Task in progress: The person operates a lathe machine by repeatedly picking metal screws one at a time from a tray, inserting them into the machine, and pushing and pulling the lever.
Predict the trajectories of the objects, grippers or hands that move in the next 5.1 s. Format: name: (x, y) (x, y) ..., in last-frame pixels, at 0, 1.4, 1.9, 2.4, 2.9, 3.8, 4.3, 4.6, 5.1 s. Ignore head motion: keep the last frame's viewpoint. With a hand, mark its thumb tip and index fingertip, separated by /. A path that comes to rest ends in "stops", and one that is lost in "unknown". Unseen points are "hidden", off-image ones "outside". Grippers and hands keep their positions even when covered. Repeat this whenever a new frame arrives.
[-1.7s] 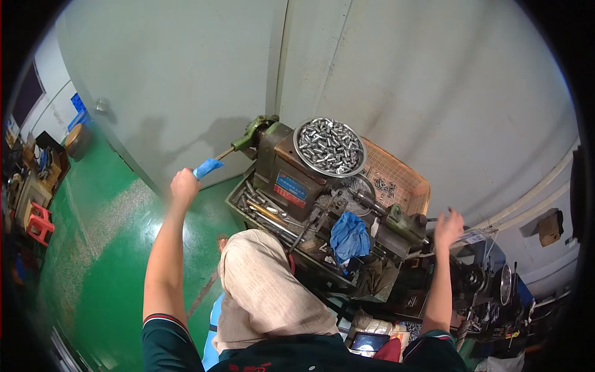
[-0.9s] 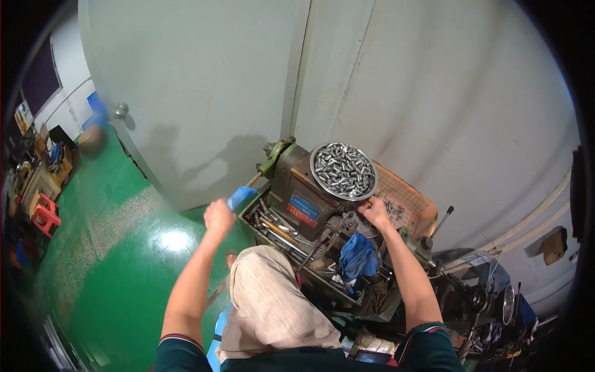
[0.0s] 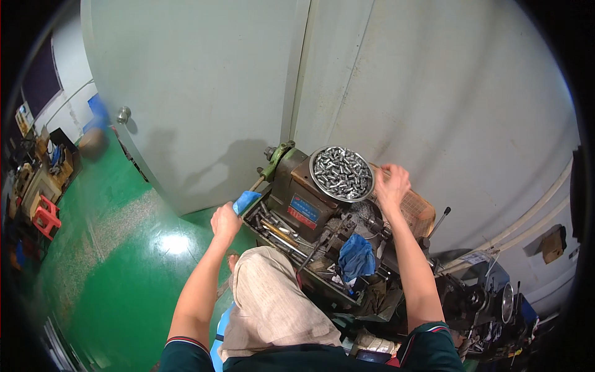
left hand: (237, 216)/(232, 210) (218, 366)/(214, 358) (214, 369)/(212, 363) (292, 322)/(309, 307) unknown
right hand: (380, 171)/(385, 168) (339, 168)/(350, 157) (339, 163)/(352, 154) (342, 158)/(360, 154) (346, 158)/(362, 158) stops

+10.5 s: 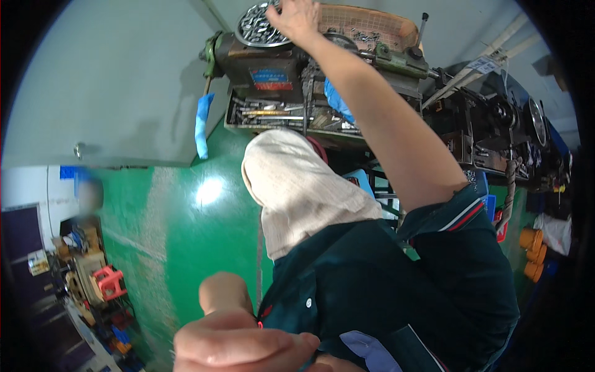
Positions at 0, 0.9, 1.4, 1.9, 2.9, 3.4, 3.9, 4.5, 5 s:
right hand: (273, 7)/(287, 2) (262, 10)/(275, 5) (253, 13)/(265, 4) (253, 13)/(264, 4) (263, 16)/(273, 6) (277, 5)/outside (279, 5)/(289, 0) (279, 1)/outside outside

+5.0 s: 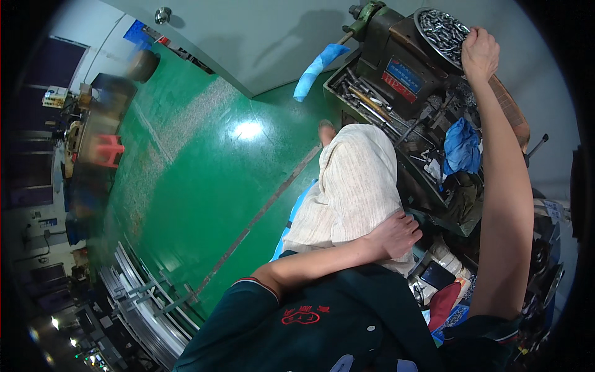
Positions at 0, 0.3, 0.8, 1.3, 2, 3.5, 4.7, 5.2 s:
right hand: (472, 29)/(475, 28) (473, 31)/(474, 32) (470, 33)/(473, 38) stops

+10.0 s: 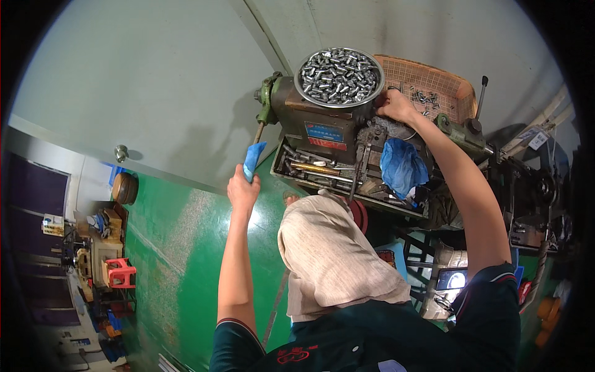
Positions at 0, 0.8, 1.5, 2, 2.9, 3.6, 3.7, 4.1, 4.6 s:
lever with blue-wrapped handle: (255, 151) (256, 151) (235, 148) (235, 148) (237, 147) (236, 147) (237, 147) (237, 148) (257, 151)
metal lever with black knob: (482, 96) (482, 96) (482, 96) (496, 141) (494, 148) (496, 126) (504, 110) (481, 95) (481, 95)
left hand: (255, 176)/(244, 170) (252, 174)/(245, 172) (223, 168)/(222, 165) (223, 169)/(223, 164) (223, 169)/(223, 162) (223, 170)/(222, 161) (223, 170)/(222, 161) (223, 170)/(223, 164) (253, 178)/(245, 168)
right hand: (376, 112)/(378, 104) (376, 113)/(377, 105) (443, 80)/(451, 79) (506, 149)/(516, 160) (502, 157)/(512, 172) (504, 128)/(512, 120) (485, 109)/(490, 103) (378, 107)/(381, 101) (384, 108)/(384, 102)

